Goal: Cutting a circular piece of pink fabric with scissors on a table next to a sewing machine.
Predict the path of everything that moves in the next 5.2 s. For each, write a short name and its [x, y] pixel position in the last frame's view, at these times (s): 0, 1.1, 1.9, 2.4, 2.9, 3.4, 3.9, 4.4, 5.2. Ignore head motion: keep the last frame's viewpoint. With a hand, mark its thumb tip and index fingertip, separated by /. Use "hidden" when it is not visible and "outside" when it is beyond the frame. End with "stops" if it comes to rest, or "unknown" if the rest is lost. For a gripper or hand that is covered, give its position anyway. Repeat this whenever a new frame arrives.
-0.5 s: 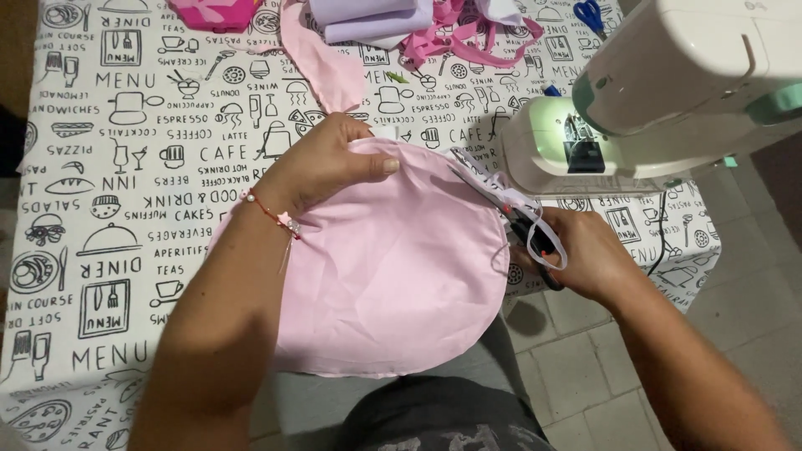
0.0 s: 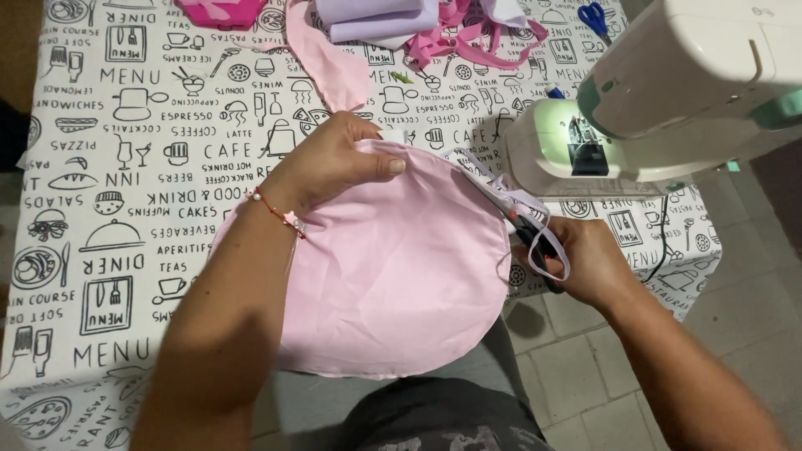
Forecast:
black-handled scissors: [519, 223] [508, 208] [510, 209] [509, 212] [509, 210] [508, 211] [516, 201] [491, 198] [481, 201]
left hand: [404, 170]/[394, 170] [420, 174]/[405, 177] [418, 175]/[414, 173] [426, 173]/[420, 173] [422, 175]/[420, 174] [427, 179]/[418, 181] [426, 180]/[411, 192] [430, 205]/[433, 191] [439, 207]/[435, 195]
right hand: [521, 261]/[546, 259] [515, 253]/[528, 229] [508, 252]/[533, 235] [511, 252]/[535, 243] [508, 259]/[527, 224] [515, 250]/[536, 244] [518, 250]/[534, 242] [502, 240]/[528, 218] [486, 246]/[527, 228]

